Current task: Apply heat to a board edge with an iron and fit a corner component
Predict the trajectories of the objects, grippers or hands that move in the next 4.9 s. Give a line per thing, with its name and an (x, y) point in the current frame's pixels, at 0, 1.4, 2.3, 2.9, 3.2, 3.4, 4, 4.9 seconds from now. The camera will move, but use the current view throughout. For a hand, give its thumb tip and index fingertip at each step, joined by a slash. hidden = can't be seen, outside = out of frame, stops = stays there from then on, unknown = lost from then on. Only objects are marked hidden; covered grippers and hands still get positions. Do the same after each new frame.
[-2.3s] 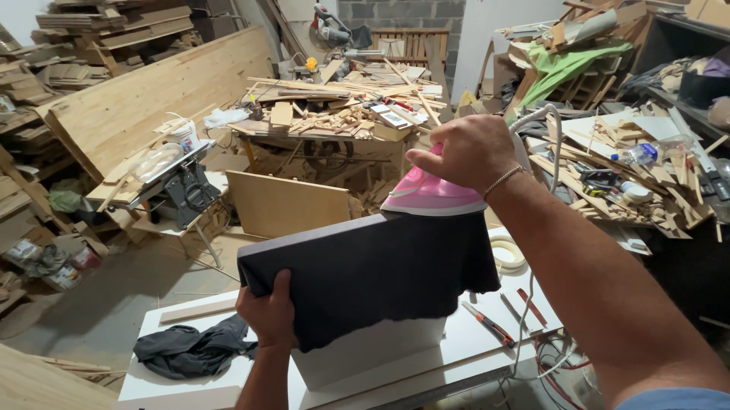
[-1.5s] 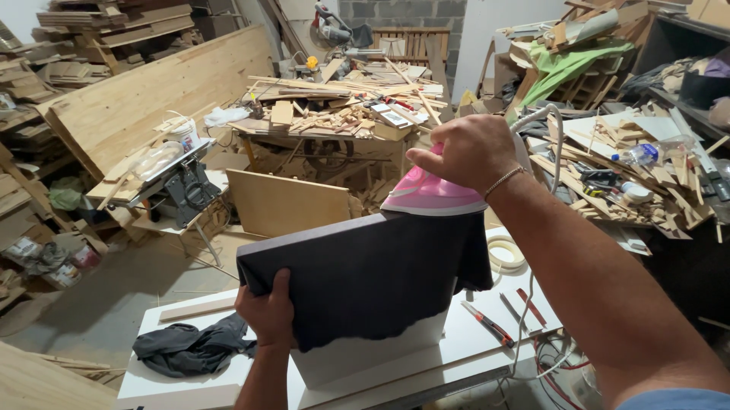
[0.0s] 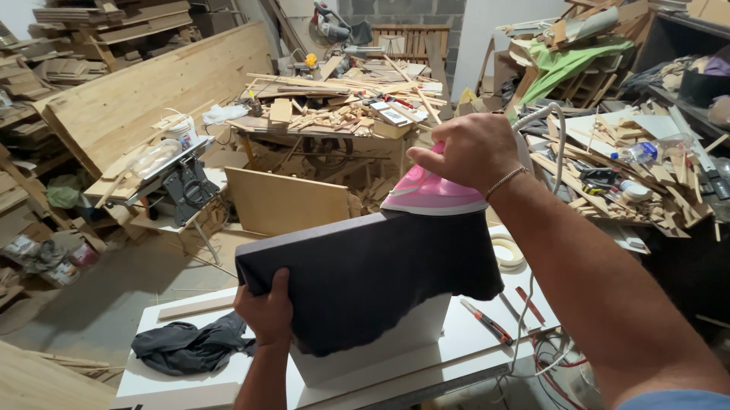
pink clothes iron: (439, 190) (441, 192) (442, 192) (440, 192) (430, 196) (411, 200) (352, 212) (238, 247)
black cloth: (368, 273) (366, 275) (369, 274) (366, 274) (366, 277) (365, 281) (357, 279) (341, 293)
white board panel: (371, 350) (368, 340) (370, 332) (369, 337) (369, 349) (369, 354) (365, 336) (352, 346)
right hand: (409, 152)/(447, 157) (411, 152)/(450, 159) (411, 153)/(449, 160) (410, 153)/(439, 149) (396, 157)/(429, 157) (376, 162)/(413, 165) (313, 169)/(363, 180) (181, 217)/(241, 202)

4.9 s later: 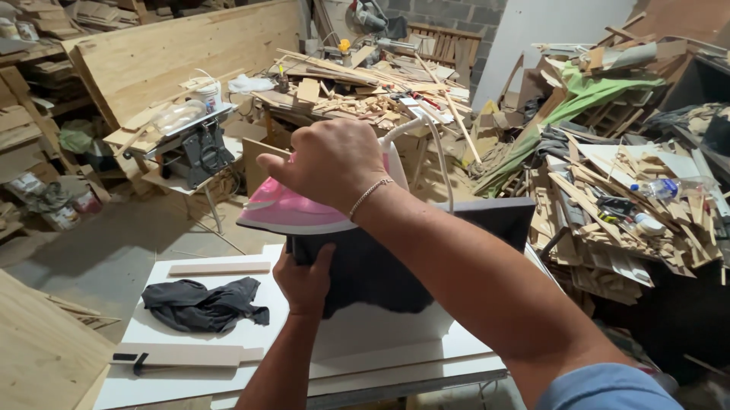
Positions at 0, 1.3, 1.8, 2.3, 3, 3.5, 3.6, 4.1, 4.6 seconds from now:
pink clothes iron: (302, 206) (496, 194) (345, 198) (332, 194) (510, 187) (502, 191) (501, 194) (512, 195) (451, 191)
black cloth: (376, 271) (410, 263) (387, 266) (385, 260) (401, 248) (403, 251) stops
white board panel: (381, 323) (394, 317) (381, 324) (384, 309) (393, 300) (394, 310) (393, 319) (393, 322) (393, 306)
right hand: (259, 165)/(308, 164) (474, 157)/(502, 162) (314, 157)/(358, 164) (302, 155)/(347, 163) (496, 143)/(523, 160) (487, 151)/(519, 162) (486, 155)/(520, 164) (498, 158)/(529, 166) (429, 148)/(463, 162)

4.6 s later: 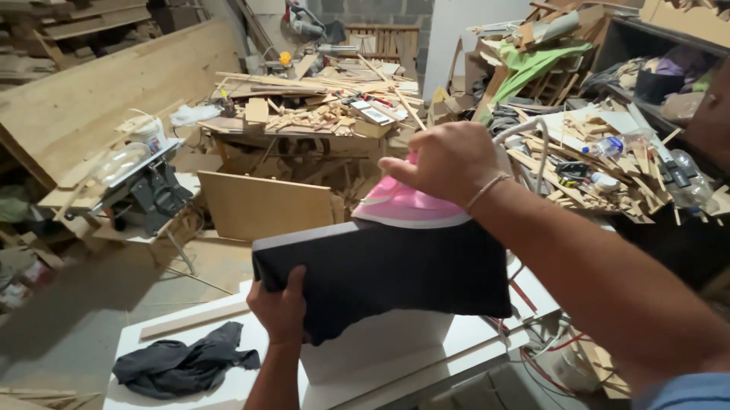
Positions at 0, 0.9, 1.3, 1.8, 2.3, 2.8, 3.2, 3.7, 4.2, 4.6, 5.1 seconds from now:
pink clothes iron: (413, 203) (354, 216) (273, 239) (269, 240) (280, 234) (308, 232) (269, 246) (463, 199) (477, 195) (473, 194) (471, 193)
black cloth: (382, 270) (375, 276) (360, 284) (359, 283) (364, 282) (370, 283) (361, 286) (383, 274) (390, 274) (384, 269) (390, 269)
white board panel: (381, 326) (368, 337) (364, 336) (366, 336) (369, 333) (367, 338) (363, 338) (380, 334) (384, 339) (383, 333) (387, 328)
left hand: (298, 267)/(283, 283) (309, 265)/(281, 276) (309, 268)/(281, 276) (311, 269)/(282, 278) (314, 270)/(285, 279) (312, 271)/(284, 281) (312, 272)/(283, 285) (312, 271)/(283, 282) (300, 273)/(286, 294) (298, 266)/(286, 290) (358, 244)/(331, 186)
right hand: (381, 164)/(419, 170) (319, 179)/(368, 181) (229, 206)/(286, 204) (223, 201)/(281, 202) (238, 195)/(290, 192) (268, 190)/(325, 196) (221, 205)/(279, 208) (437, 166)/(469, 163) (451, 158)/(486, 157) (451, 163)/(480, 158) (452, 160)/(480, 154)

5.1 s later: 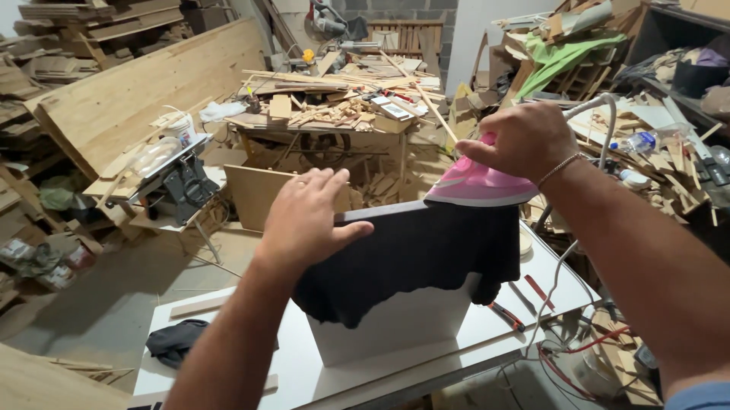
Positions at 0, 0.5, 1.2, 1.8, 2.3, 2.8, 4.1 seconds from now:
pink clothes iron: (484, 182) (483, 182) (484, 183) (466, 183) (394, 198) (501, 181) (284, 221)
black cloth: (401, 253) (407, 260) (410, 256) (400, 257) (394, 259) (402, 249) (369, 271)
white board panel: (397, 307) (401, 329) (407, 324) (393, 328) (392, 319) (395, 312) (375, 321)
left hand: (371, 228)/(347, 173) (369, 238)/(345, 183) (378, 241)/(362, 187) (349, 242)/(335, 196) (352, 245)/(333, 192) (346, 242)/(336, 197) (317, 257)/(306, 262)
right hand: (465, 149)/(494, 144) (463, 149)/(497, 145) (464, 148)/(496, 145) (446, 151)/(477, 151) (361, 162)/(403, 171) (480, 144)/(513, 153) (240, 184)/(293, 178)

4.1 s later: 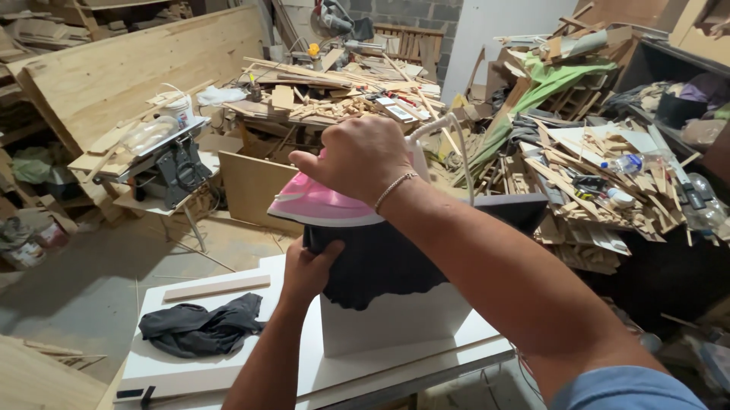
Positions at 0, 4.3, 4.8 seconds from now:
pink clothes iron: (328, 200) (549, 279) (549, 279)
black cloth: (394, 260) (498, 177) (374, 185)
right hand: (293, 159)/(338, 160) (472, 116)/(489, 133) (423, 170)/(430, 175)

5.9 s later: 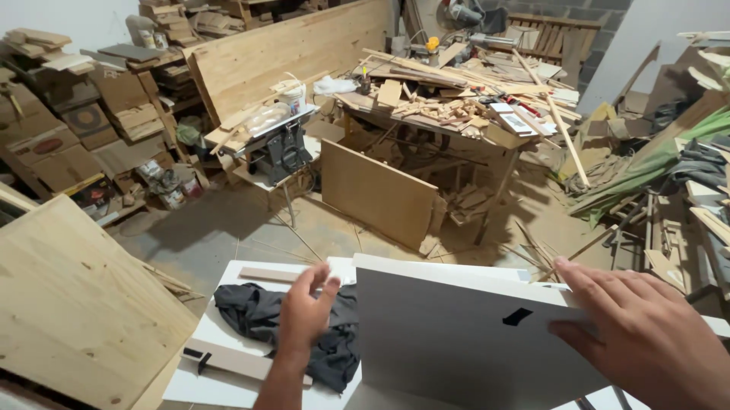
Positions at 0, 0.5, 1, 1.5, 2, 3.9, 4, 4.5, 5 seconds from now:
white board panel: (468, 342) (476, 333) (380, 331) (478, 319) (611, 320) hidden (447, 324) (452, 342) (445, 354)
small white wood block: (640, 403) (640, 403) (640, 403) (640, 403) (640, 403) outside outside (585, 293) (406, 262)
left hand: (337, 278)/(327, 268) (381, 272)/(379, 248) (256, 241)/(259, 237) (397, 290)/(399, 248) (620, 343)/(600, 282) unknown
right hand: (554, 332)/(558, 265) (591, 354)/(595, 274) unknown

